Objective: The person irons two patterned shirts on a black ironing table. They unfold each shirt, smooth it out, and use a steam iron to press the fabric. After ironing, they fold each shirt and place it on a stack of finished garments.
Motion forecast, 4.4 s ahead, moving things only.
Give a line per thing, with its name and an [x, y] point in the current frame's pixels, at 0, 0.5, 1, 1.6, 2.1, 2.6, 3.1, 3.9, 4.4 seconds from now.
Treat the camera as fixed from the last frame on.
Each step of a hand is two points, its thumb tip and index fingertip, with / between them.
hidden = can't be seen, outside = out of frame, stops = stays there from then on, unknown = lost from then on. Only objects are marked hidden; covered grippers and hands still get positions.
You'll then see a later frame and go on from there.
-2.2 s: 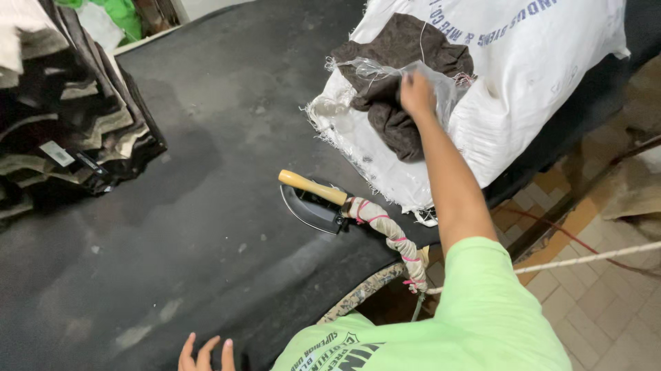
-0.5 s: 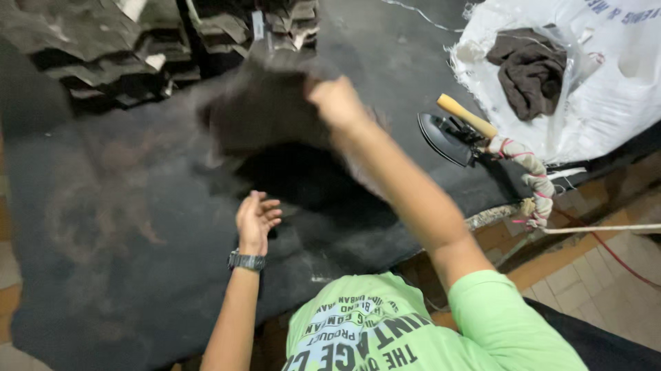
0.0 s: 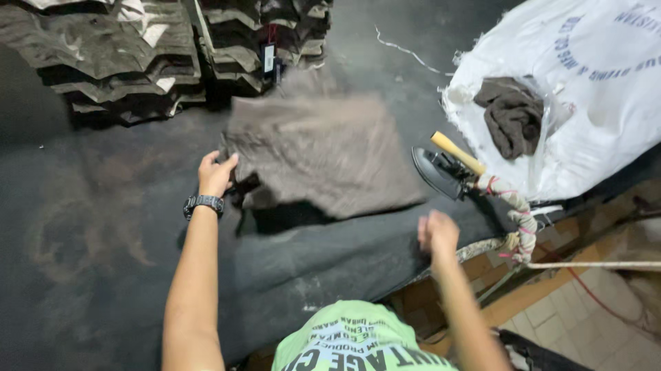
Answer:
brown paisley long-sleeved shirt: [315, 155] [308, 165] [299, 221] [299, 223] [297, 218] [290, 215] [269, 215] [280, 198] [283, 214]
left hand: [237, 156]/[221, 152] [230, 171]/[223, 170] [230, 275]/[208, 279] [226, 319]/[213, 332] [226, 314]/[218, 327] [189, 171]/[179, 177] [239, 167]/[217, 149] [295, 222]/[285, 206] unknown
right hand: [431, 214]/[426, 221] [399, 267]/[398, 264] [422, 235]/[392, 241] [406, 247]/[407, 252] [410, 257]/[419, 259] [356, 237]/[363, 229] [284, 146]/[286, 126] [328, 174]/[335, 173] [332, 145]/[329, 142]

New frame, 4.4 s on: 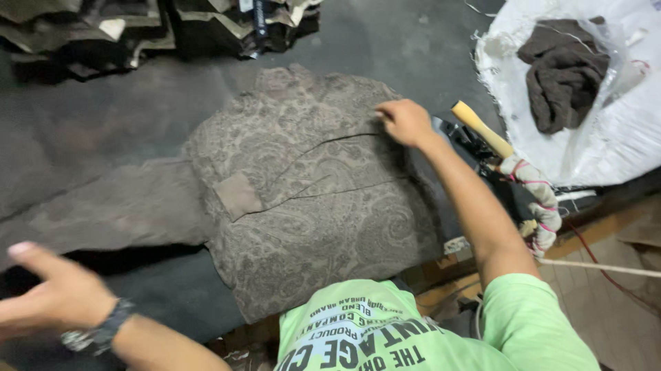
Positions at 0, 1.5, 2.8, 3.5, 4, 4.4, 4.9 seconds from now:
brown paisley long-sleeved shirt: [315, 191] [305, 199] [283, 176] [312, 194] [310, 199] [285, 179] [284, 183]
right hand: [377, 117]/[374, 111] [378, 128]/[384, 122] [363, 197]/[370, 184] unknown

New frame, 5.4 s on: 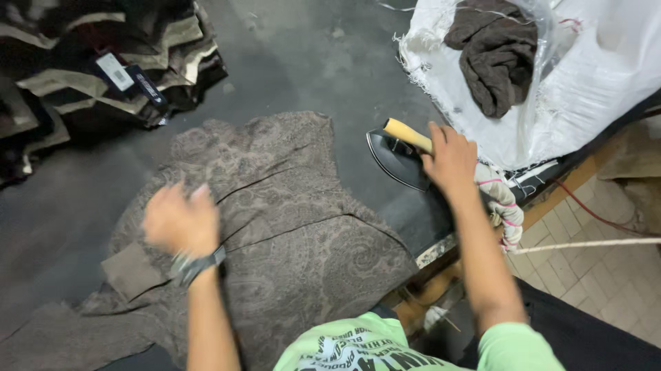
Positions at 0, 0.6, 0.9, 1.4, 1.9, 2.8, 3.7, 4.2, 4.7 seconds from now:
brown paisley long-sleeved shirt: [268, 227] [267, 242] [270, 244] [277, 237] [270, 240] [267, 260] [275, 240] [261, 246] [265, 242]
steam iron with wooden handle: [406, 154] [329, 147] [329, 179] [321, 154] [316, 155] [198, 247] [298, 224] [295, 185] [279, 186]
left hand: [207, 191]/[186, 190] [135, 259]/[127, 265] [145, 264]/[137, 270] [166, 258]/[163, 262] [173, 266]/[151, 260] [158, 292]/[134, 290] [181, 265]/[192, 259] [227, 249]/[220, 242] [219, 260]/[214, 256]
right hand: [419, 152]/[431, 126] [337, 144]/[342, 127] [338, 191]/[340, 164] [333, 160]/[337, 136] [321, 155]/[335, 139] [213, 259]/[217, 224] [319, 225]/[313, 204] [310, 174]/[317, 165] [288, 171]/[297, 159]

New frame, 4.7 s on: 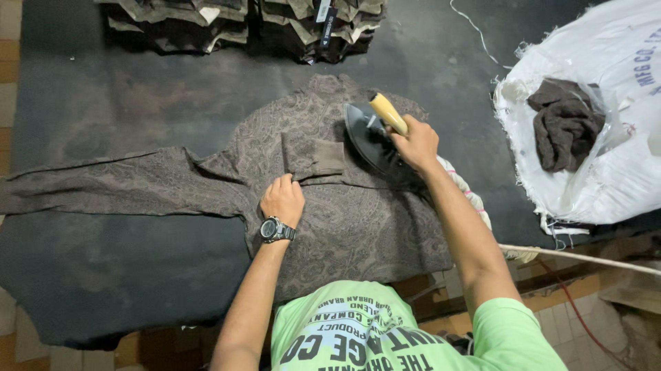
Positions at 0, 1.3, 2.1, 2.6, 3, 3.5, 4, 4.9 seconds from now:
brown paisley long-sleeved shirt: [333, 185] [332, 191] [346, 183] [340, 194] [336, 191] [343, 192] stops
steam iron with wooden handle: [379, 134] [464, 142] [492, 132] stops
left hand: [294, 180]/[290, 177] [82, 156]/[85, 162] [257, 158]/[254, 152] [243, 147]/[232, 142] [234, 133]/[222, 129] [373, 166]/[373, 147] [378, 173]/[380, 157] [378, 178]/[383, 156]
right hand: [386, 129]/[395, 124] [461, 139]/[481, 119] [434, 147]/[418, 147] [422, 162]/[426, 162] [422, 161]/[431, 159] [425, 159]/[437, 153] [420, 162]/[429, 165] [417, 169]/[430, 153]

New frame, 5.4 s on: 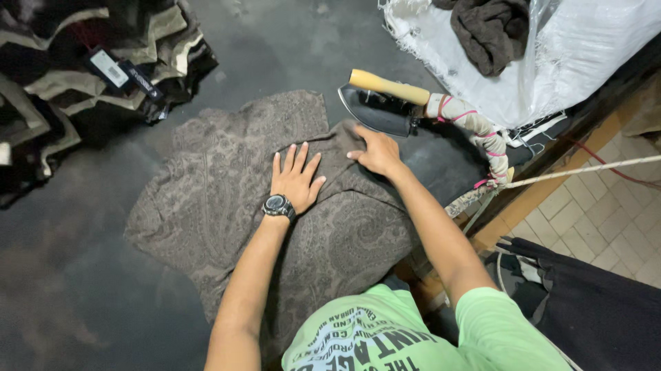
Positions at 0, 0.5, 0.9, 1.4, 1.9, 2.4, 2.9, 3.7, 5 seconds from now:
brown paisley long-sleeved shirt: [294, 222] [293, 219] [274, 211] [285, 213] [291, 210] [282, 245] [275, 240] [282, 207] [277, 215]
steam iron with wooden handle: [382, 102] [382, 102] [382, 102] [383, 92] [306, 154] [164, 250] [171, 238] [378, 107] [419, 99]
left hand: [321, 180]/[316, 156] [327, 181]/[321, 151] [337, 169]/[325, 140] [178, 201]/[171, 202] [156, 216]/[149, 216] [131, 242]/[126, 242] [218, 322]/[208, 317] [213, 322]/[196, 316] [254, 191]/[232, 184]
right hand: [349, 157]/[358, 132] [343, 161]/[353, 128] [353, 142]/[364, 119] [398, 90]/[400, 74] [326, 141]/[324, 131] [192, 231]/[178, 223] [198, 234]/[180, 211] [387, 111]/[396, 83] [271, 190]/[272, 159]

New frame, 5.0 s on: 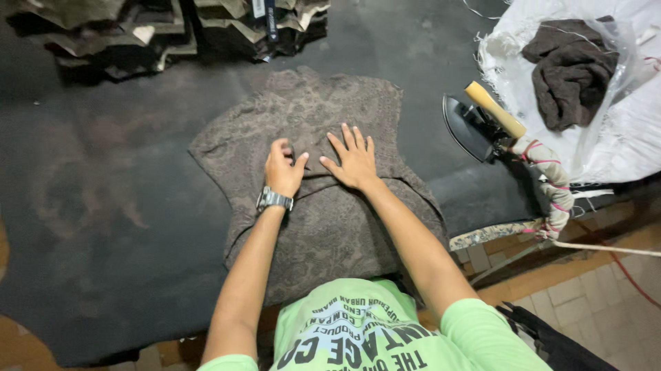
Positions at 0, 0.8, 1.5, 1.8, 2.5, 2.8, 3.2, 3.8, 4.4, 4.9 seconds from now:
brown paisley long-sleeved shirt: [315, 185] [311, 186] [317, 187] [329, 191] [329, 193] [309, 185] [294, 190] [291, 185] [290, 195] [301, 183]
left hand: [303, 157]/[286, 144] [311, 160]/[304, 156] [297, 169]/[282, 148] [243, 169]/[220, 146] [352, 167]/[332, 142] [383, 137]/[375, 135] [328, 139]/[319, 141] [266, 282]/[249, 290] [294, 300]/[296, 310] [235, 174]/[230, 182]
right hand: [319, 161]/[329, 135] [313, 161]/[313, 138] [317, 174]/[324, 138] [397, 239]/[406, 222] [430, 245]/[446, 245] [414, 274]/[418, 268] [383, 320]/[379, 302] [381, 264]/[386, 261] [320, 335]/[311, 308] [335, 308]/[333, 299]

